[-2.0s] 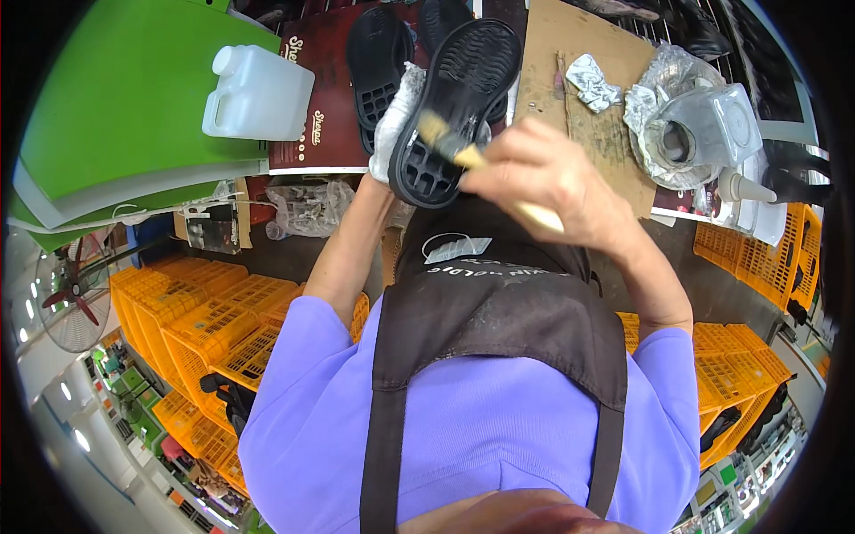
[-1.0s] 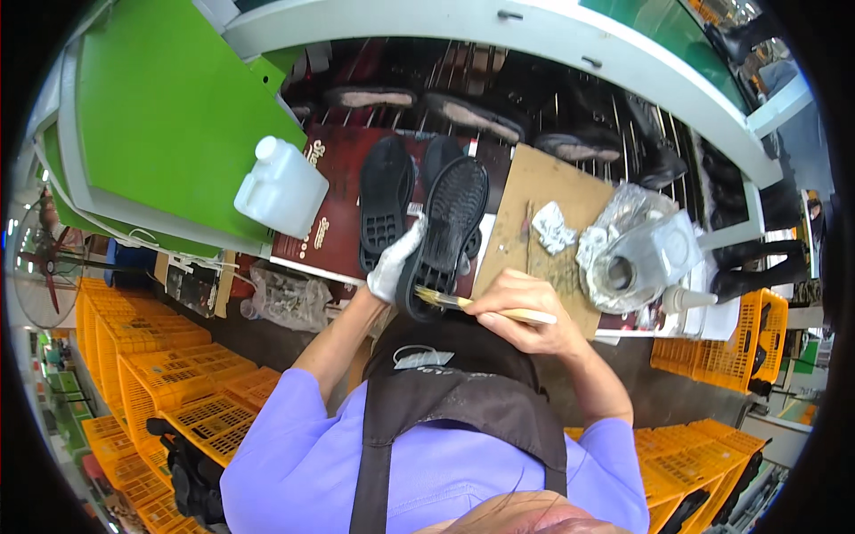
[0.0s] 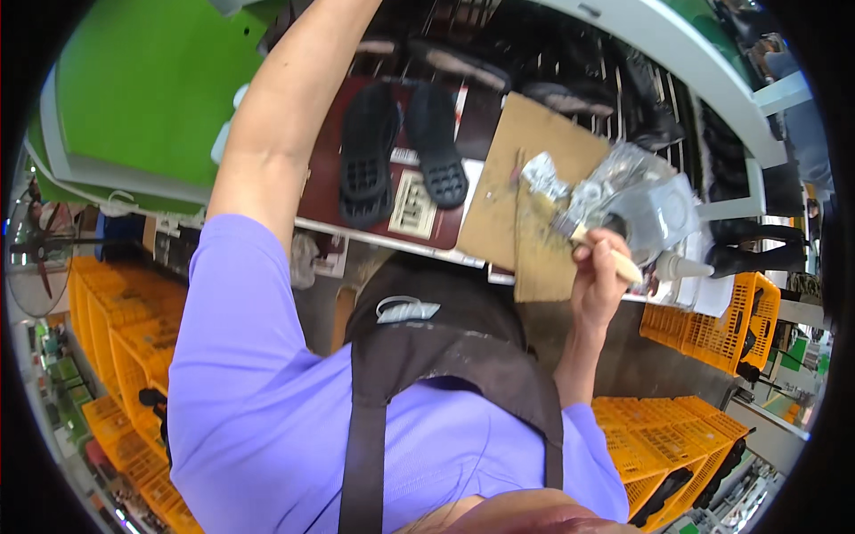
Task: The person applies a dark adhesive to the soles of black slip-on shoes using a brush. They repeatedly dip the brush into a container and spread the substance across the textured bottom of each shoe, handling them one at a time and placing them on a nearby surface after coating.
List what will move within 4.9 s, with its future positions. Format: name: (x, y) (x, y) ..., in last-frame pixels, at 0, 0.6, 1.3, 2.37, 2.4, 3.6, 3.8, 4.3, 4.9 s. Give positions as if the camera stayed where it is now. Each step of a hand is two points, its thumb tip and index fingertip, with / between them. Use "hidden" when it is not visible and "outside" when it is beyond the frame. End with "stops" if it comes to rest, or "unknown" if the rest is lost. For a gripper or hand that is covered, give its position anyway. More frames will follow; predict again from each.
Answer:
wooden-handled brush: (588, 240) (633, 252) (632, 251) (637, 269) (638, 266) (516, 215) (534, 210) (577, 203) (488, 214)
black rubber shoe sole: (436, 144) (436, 144) (466, 143) (520, 158) (520, 158) (497, 183) (500, 181) (493, 187) (491, 186)
left hand: outside (475, 201)/(414, 148) (425, 137)/(427, 134) (454, 157)/(477, 128) (461, 163)/(477, 126) (510, 208)/(500, 142) (519, 215)/(515, 150) (516, 217)/(516, 157) (487, 181)/(502, 171)
right hand: (601, 245)/(593, 233) (634, 254)/(632, 244) (627, 238)/(625, 241) (631, 272)/(629, 263) (633, 273)/(631, 264) (524, 218)/(515, 209) (543, 210)/(536, 205) (585, 200)/(576, 197) (493, 210)/(480, 207)

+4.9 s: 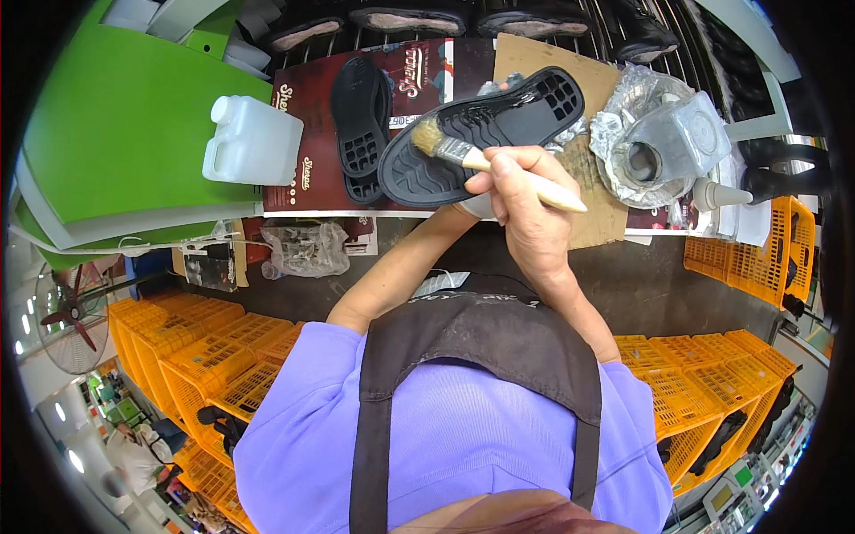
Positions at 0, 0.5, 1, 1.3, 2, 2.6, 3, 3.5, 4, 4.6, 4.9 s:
wooden-handled brush: (496, 167) (493, 168) (536, 92) (541, 74) (516, 106) (498, 135) (488, 155) (481, 175) (464, 178) (544, 153) (575, 103)
black rubber shoe sole: (481, 136) (489, 139) (497, 108) (501, 139) (477, 162) (446, 138) (434, 122) (447, 126) (464, 168) (445, 165) (362, 116)
left hand: (491, 130)/(506, 116) (525, 183)/(520, 182) (537, 183)/(547, 156) (499, 227)/(528, 194) (445, 201)/(489, 164) (401, 125)/(445, 122) (395, 104)/(432, 97) (413, 94)/(453, 93) (454, 136)/(481, 144) (438, 112)/(468, 130) (459, 140)/(435, 66)
right hand: (500, 162)/(486, 160) (500, 161)/(488, 156) (543, 88)/(527, 88) (544, 65)/(530, 69) (511, 94)/(502, 100) (492, 125)/(484, 131) (482, 148)/(473, 154) (472, 169)/(468, 172) (464, 188)/(458, 181) (556, 164)/(547, 153) (602, 108)/(585, 97)

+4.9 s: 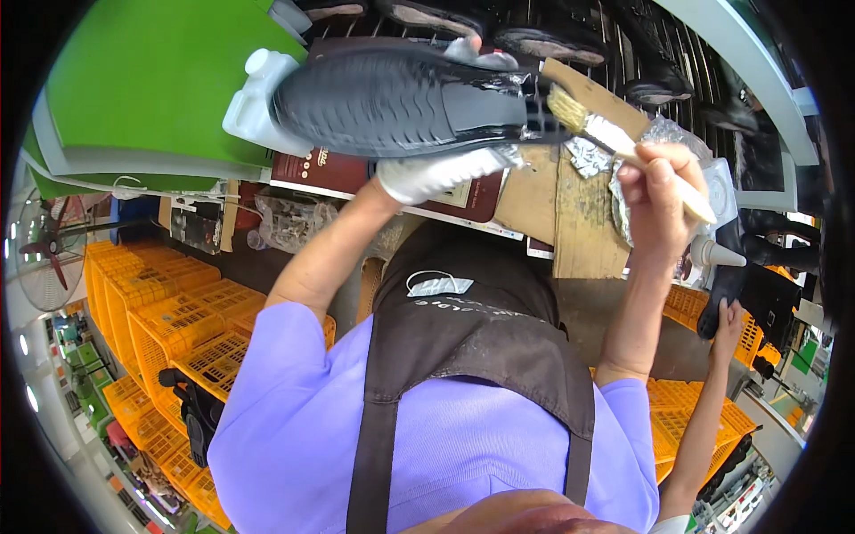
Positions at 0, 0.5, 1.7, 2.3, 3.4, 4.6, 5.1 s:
wooden-handled brush: (631, 152) (555, 161) (564, 123) (515, 206) (556, 134) (519, 190) (523, 190)
black rubber shoe sole: (425, 104) (471, 118) (517, 170) (482, 141) (485, 139) (474, 141) (480, 128)
left hand: (515, 154)/(508, 77) (519, 128)/(522, 119) (505, 232)/(529, 206) (443, 108)/(498, 123) (458, 135)/(491, 137) (434, 113)/(486, 121) (464, 116)/(498, 122)
right hand: (653, 164)/(640, 149) (539, 152)/(534, 149) (564, 121)/(559, 122) (524, 219)/(510, 202) (557, 124)/(543, 132) (534, 193)/(519, 173) (527, 185)/(519, 180)

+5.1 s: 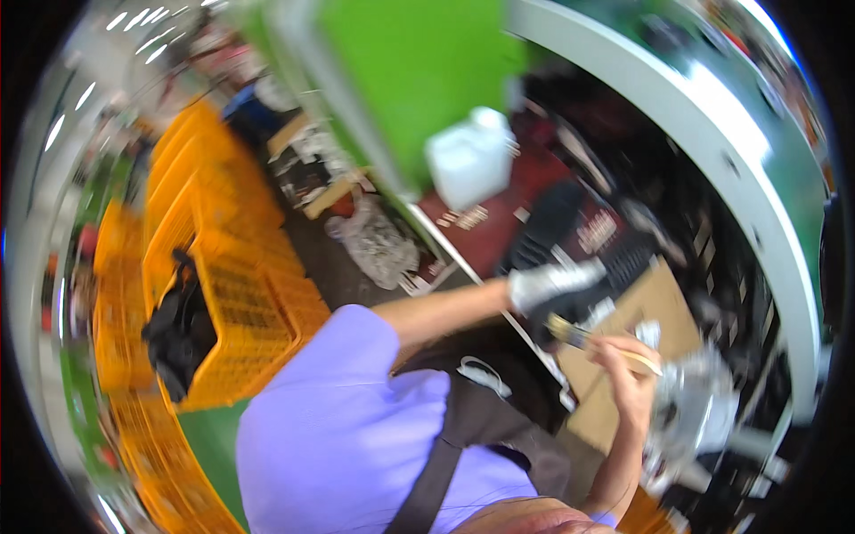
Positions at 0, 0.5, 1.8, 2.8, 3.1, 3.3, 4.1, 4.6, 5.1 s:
wooden-handled brush: (601, 347) (597, 335) (655, 396) (648, 378) (654, 400) (674, 433) (676, 447) (671, 449) (669, 449)
black rubber shoe sole: (592, 284) (582, 273) (742, 109) (742, 109) (742, 109) hidden hidden hidden hidden
black rubber shoe sole: (545, 227) (545, 227) (545, 227) (552, 226) (550, 217) (551, 164) (612, 302) (617, 338) (626, 318)
left hand: (592, 271)/(608, 289) (579, 244)/(593, 259) (701, 34)/(713, 44) (550, 266)/(543, 219) (540, 244)/(534, 190) (542, 248)/(524, 182) (601, 274)/(625, 305) (609, 300)/(626, 344) (618, 301)/(632, 325)
right hand: (606, 345)/(602, 339) (601, 341)/(598, 331) (653, 393)/(653, 380) (648, 378)/(646, 366) (652, 397)/(653, 386) (672, 428)/(674, 421) (684, 435)/(677, 435) (677, 436)/(669, 438) (664, 447)/(664, 442)

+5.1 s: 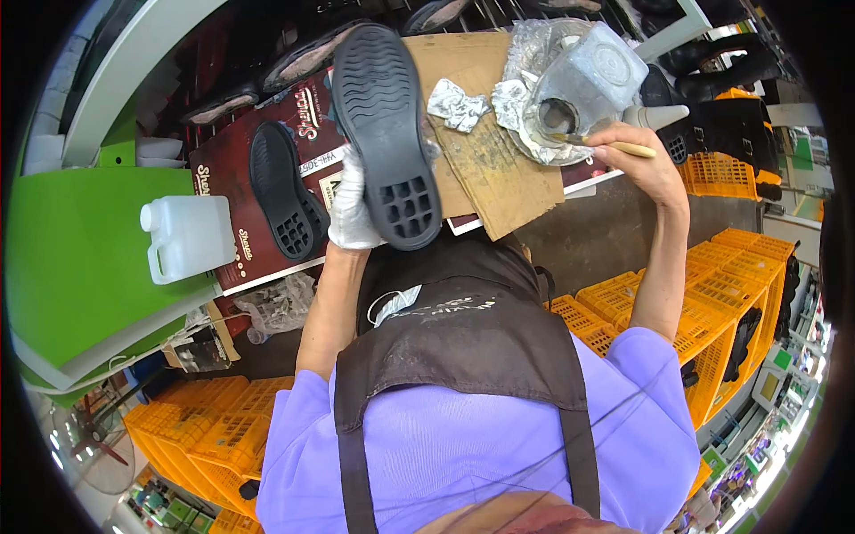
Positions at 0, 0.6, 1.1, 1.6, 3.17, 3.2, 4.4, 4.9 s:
wooden-handled brush: (605, 143) (572, 148) (399, 193) (490, 108) (394, 136) (396, 131) (372, 173) (364, 207)
black rubber shoe sole: (386, 136) (323, 163) (333, 186) (342, 180) (370, 166) (370, 166) (303, 215) (283, 211)
left hand: (351, 146)/(403, 129) (431, 155)/(376, 91) (382, 159)/(376, 110) (434, 172)/(399, 114) (447, 221)/(431, 199) (444, 229)/(429, 203) (285, 166)/(344, 153) (273, 149)/(318, 124)
right hand: (598, 149)/(592, 143) (598, 150)/(579, 136) (399, 193)/(390, 180) (495, 100)/(482, 98) (386, 126)/(373, 123) (388, 120)/(375, 118) (361, 173)/(353, 172) (353, 208)/(345, 202)

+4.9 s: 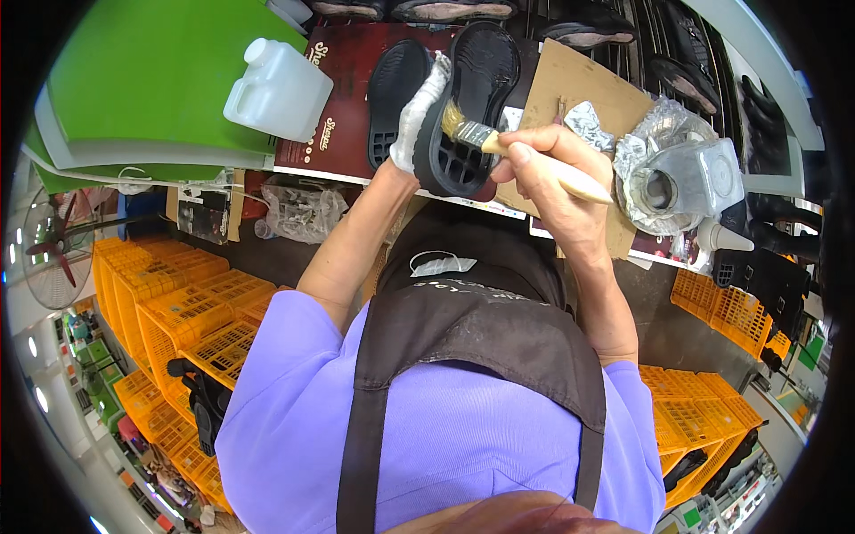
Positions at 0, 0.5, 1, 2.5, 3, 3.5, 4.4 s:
wooden-handled brush: (522, 158) (517, 178) (500, 175) (553, 139) (473, 148) (505, 100) (486, 199)
black rubber shoe sole: (466, 111) (476, 129) (472, 163) (430, 131) (450, 140) (475, 172) (451, 148)
left hand: (438, 61)/(491, 68) (457, 73)/(507, 89) (493, 165)/(515, 156) (518, 154)/(518, 97) (504, 150)/(510, 135) (490, 246)/(520, 201) (406, 108)/(462, 119)
right hand: (516, 152)/(504, 143) (515, 175)/(502, 167) (509, 185)/(492, 172) (562, 127)/(546, 121) (468, 144)/(458, 134) (483, 96)/(481, 103) (496, 214)/(477, 198)

